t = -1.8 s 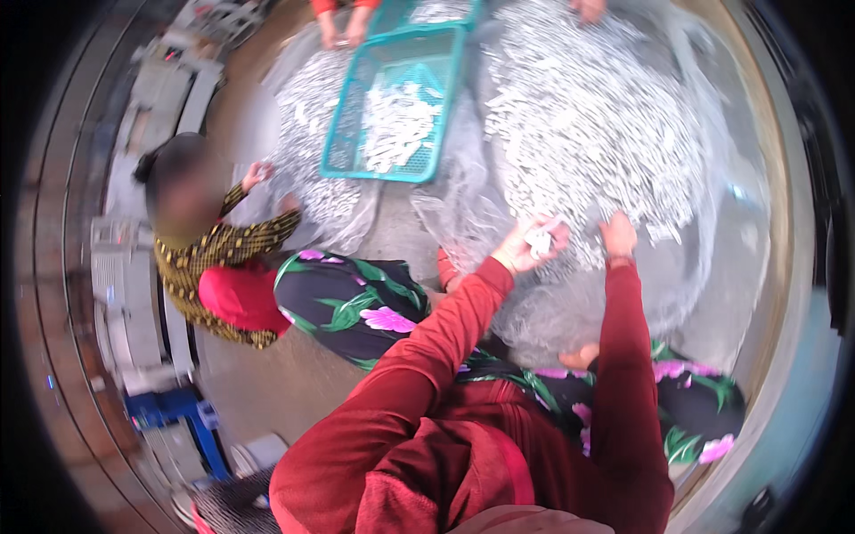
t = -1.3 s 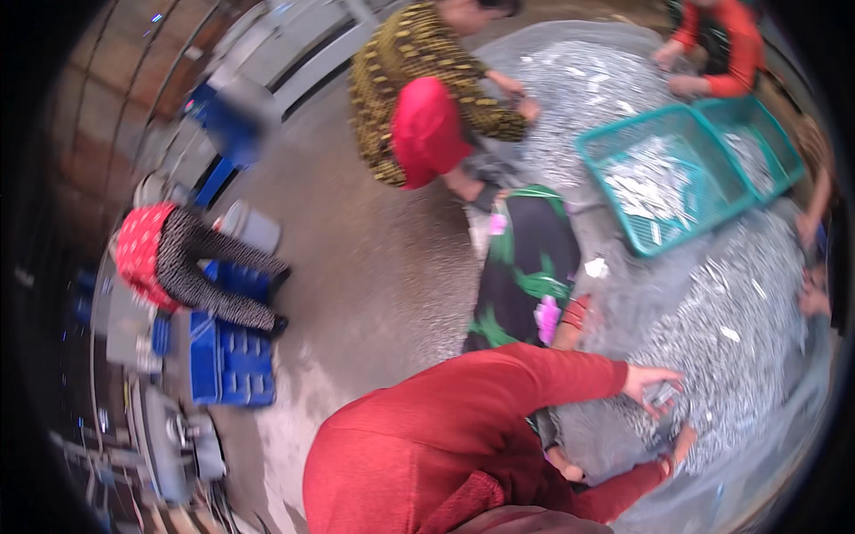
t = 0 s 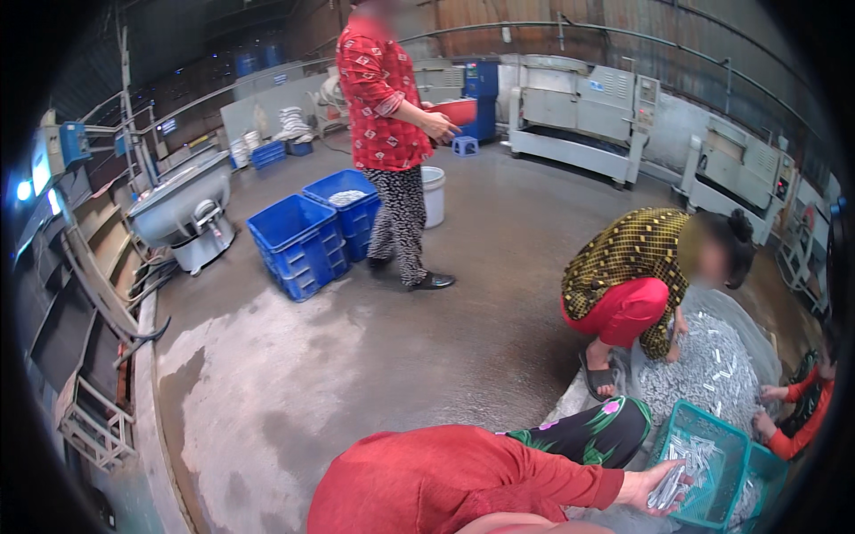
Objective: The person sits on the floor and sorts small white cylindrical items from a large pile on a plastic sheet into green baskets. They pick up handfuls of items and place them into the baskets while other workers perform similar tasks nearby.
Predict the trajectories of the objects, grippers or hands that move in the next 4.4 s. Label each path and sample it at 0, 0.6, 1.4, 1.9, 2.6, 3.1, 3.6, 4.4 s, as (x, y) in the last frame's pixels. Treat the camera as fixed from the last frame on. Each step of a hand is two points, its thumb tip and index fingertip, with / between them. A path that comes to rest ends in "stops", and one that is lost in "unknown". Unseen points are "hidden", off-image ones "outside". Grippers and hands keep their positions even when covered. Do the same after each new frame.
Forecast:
handful of small white pieces: (667, 487) (669, 484) (649, 358) (639, 347) (645, 348) (637, 353) (639, 362) (690, 435)
left hand: (685, 458)/(690, 477) (689, 444)/(694, 464) (634, 330)/(660, 335) (629, 322)/(651, 327) (633, 324)/(656, 326) (628, 330)/(648, 333) (630, 336)/(650, 342) (696, 420)/(707, 424)

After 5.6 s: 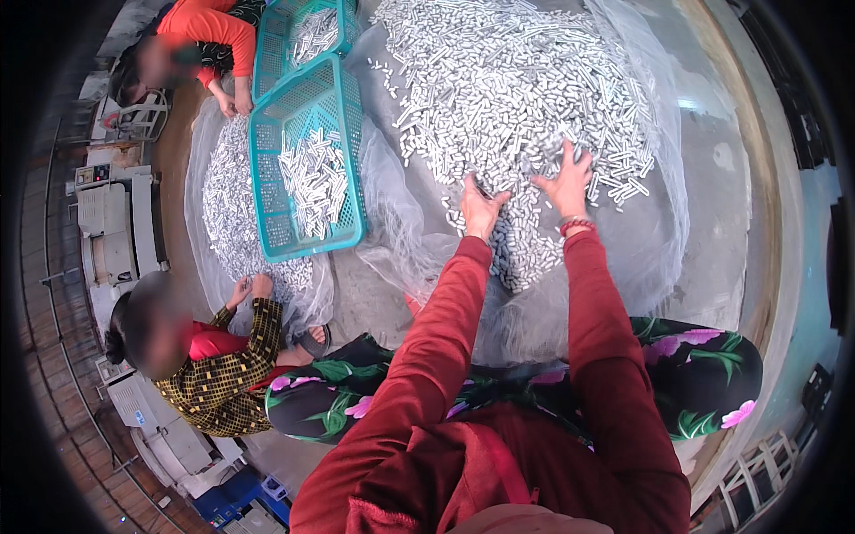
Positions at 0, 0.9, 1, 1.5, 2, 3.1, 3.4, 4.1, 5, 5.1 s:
handful of small white pieces: hidden hidden hidden (477, 223) hidden hidden (481, 228) hidden hidden (502, 219)
left hand: (505, 196)/(472, 175) (511, 211)/(488, 203) (520, 212)/(499, 196) (483, 211)/(483, 216) (527, 254)/(521, 243) (529, 215)/(510, 206) (485, 206)/(488, 221) (525, 215)/(517, 205) (498, 227)/(486, 217) (498, 224)/(512, 210)
right hand: (535, 180)/(568, 136) (541, 201)/(557, 196) (552, 197)/(563, 191) (545, 198)/(567, 194) (562, 189)/(560, 195) (577, 210)/(577, 199) (554, 230)/(564, 208) (573, 192)/(575, 186) (541, 205)/(546, 209) (539, 195)/(550, 203)

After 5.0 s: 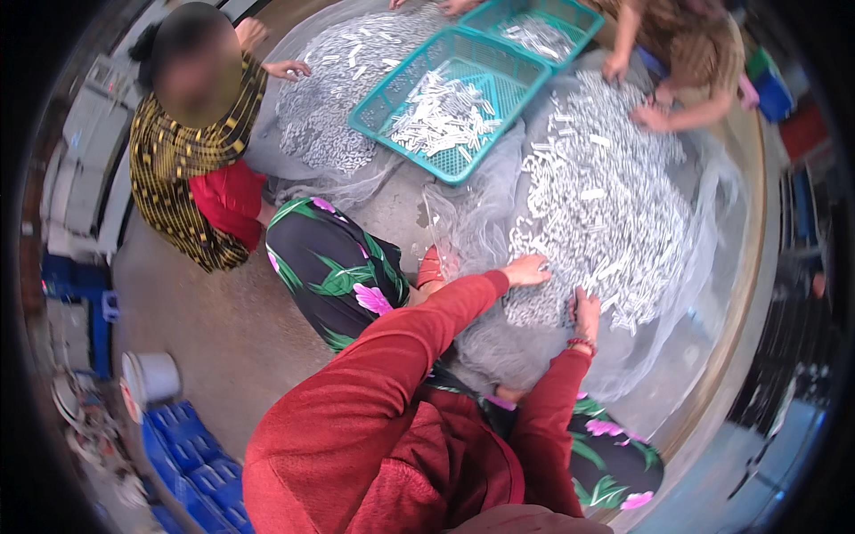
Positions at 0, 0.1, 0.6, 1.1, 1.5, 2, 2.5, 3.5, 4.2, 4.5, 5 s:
handful of small white pieces: hidden (557, 271) (549, 188) hidden hidden hidden hidden hidden hidden hidden hidden
handful of small white pieces: hidden hidden hidden hidden hidden (549, 263) (564, 266) (552, 237) (540, 259) (552, 252) hidden
left hand: (547, 273)/(543, 261) (556, 271)/(565, 272) (526, 162)/(557, 163) (584, 265)/(573, 238) (572, 286)/(586, 266) (546, 268)/(556, 262) (564, 270)/(573, 259) (560, 239)/(562, 229) (545, 267)/(535, 258) (561, 252)/(554, 250) (528, 258)/(514, 253)
right hand: (579, 287)/(578, 293) (586, 280)/(586, 291) (609, 269)/(626, 246) (613, 280)/(636, 266) (582, 282)/(612, 285) (564, 276)/(564, 273) (586, 270)/(578, 265) (550, 295)/(559, 293) (541, 296)/(551, 295) (531, 292)/(543, 285) (552, 299)/(559, 297)

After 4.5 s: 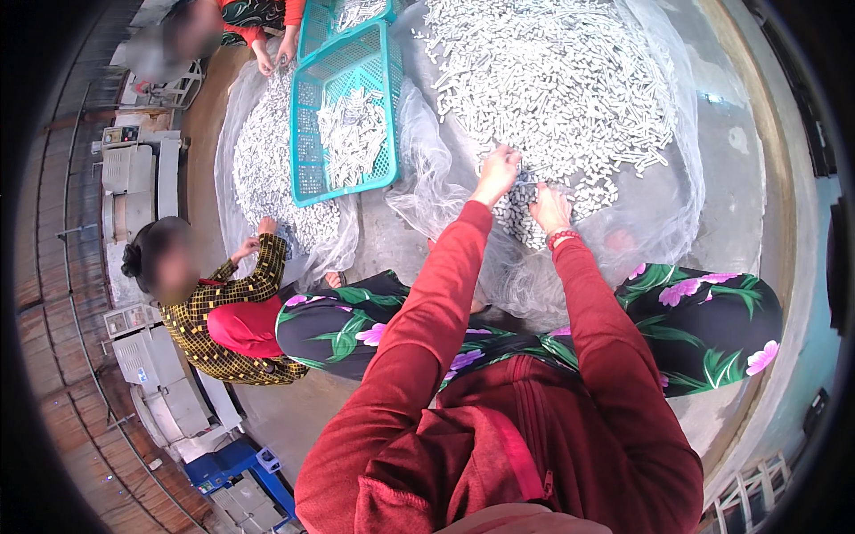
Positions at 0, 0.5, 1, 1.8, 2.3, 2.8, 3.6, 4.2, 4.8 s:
handful of small white pieces: (513, 160) hidden hidden hidden hidden hidden (505, 161) (482, 181) hidden
left hand: (519, 153)/(515, 156) (503, 181)/(491, 186) (518, 161)/(508, 161) (540, 169)/(523, 170) (518, 163)/(513, 156) (525, 180)/(517, 169) (510, 139)/(509, 148) (489, 168)/(495, 158) (527, 176)/(513, 166)
right hand: (534, 205)/(539, 190) (556, 196)/(561, 188) (537, 210)/(541, 200) (551, 181)/(545, 183) (543, 208)/(545, 202) (538, 213)/(542, 201) (524, 210)/(519, 191) (523, 216)/(523, 208) (565, 172)/(583, 168)

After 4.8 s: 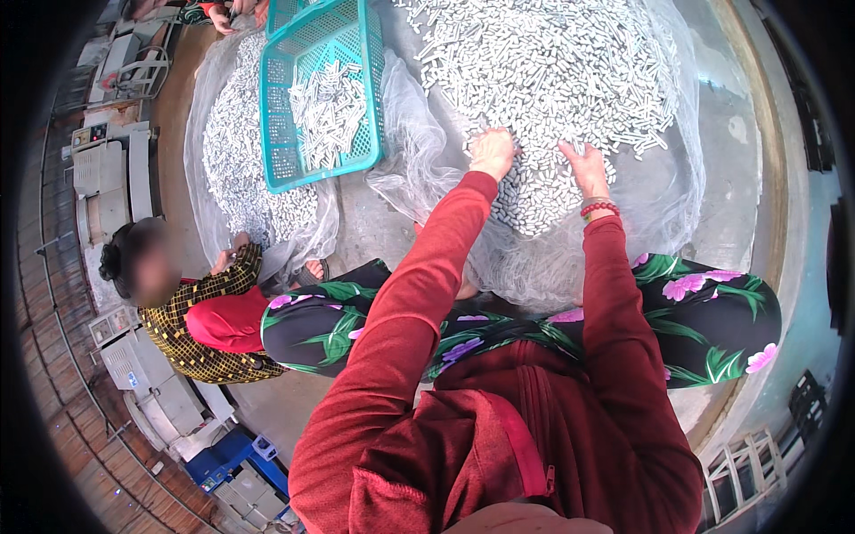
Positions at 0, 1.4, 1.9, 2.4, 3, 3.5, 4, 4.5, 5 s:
handful of small white pieces: hidden hidden (481, 127) (496, 132) (516, 138) hidden hidden hidden hidden
left hand: (519, 152)/(504, 140) (509, 154)/(499, 146) (488, 126)/(488, 122) (538, 144)/(537, 144) (498, 123)/(535, 123) (302, 80)/(341, 53) (500, 99)/(467, 88) (535, 121)/(511, 105) (524, 150)/(522, 135)
right hand: (560, 149)/(577, 145) (543, 146)/(543, 144) (570, 151)/(575, 149) (597, 135)/(582, 132) (518, 137)/(521, 114) (598, 106)/(613, 76) (614, 107)/(648, 98) (531, 116)/(567, 106) (552, 145)/(544, 140)

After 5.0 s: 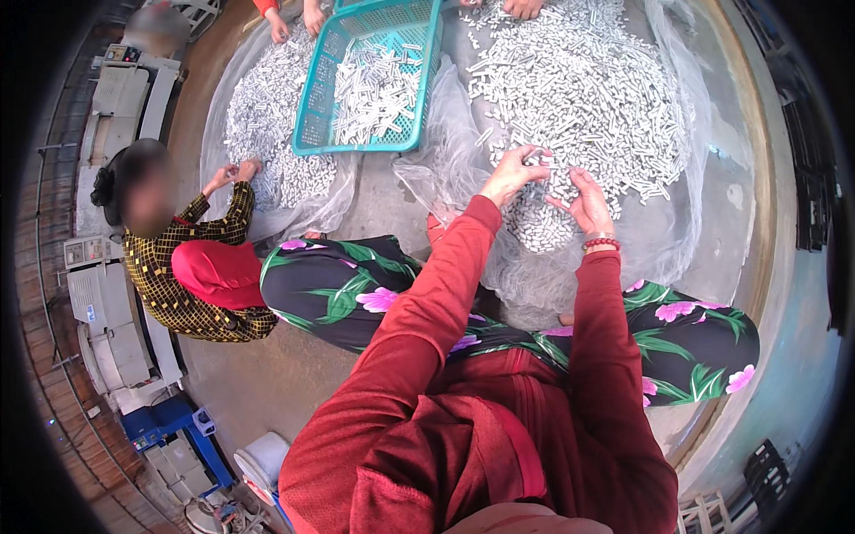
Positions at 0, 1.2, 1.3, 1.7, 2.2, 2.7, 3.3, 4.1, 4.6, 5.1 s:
handful of small white pieces: (537, 160) (520, 192) (527, 186) hidden hidden hidden hidden (542, 176) hidden hidden
left hand: (550, 172)/(550, 159) (527, 194)/(526, 184) (538, 185)/(533, 179) (557, 198)/(538, 186) (572, 183)/(564, 181) (548, 192)/(545, 192) (526, 178)/(509, 168) (526, 151)/(554, 163) (459, 69)/(480, 70) (500, 160)/(497, 146)
right hand: (575, 174)/(568, 168) (563, 196)/(569, 182) (557, 197)/(564, 188) (578, 191)/(586, 177) (595, 209)/(599, 197) (579, 194)/(599, 184) (559, 196)/(569, 200) (538, 179)/(558, 151) (622, 166)/(644, 153) (583, 154)/(618, 117)

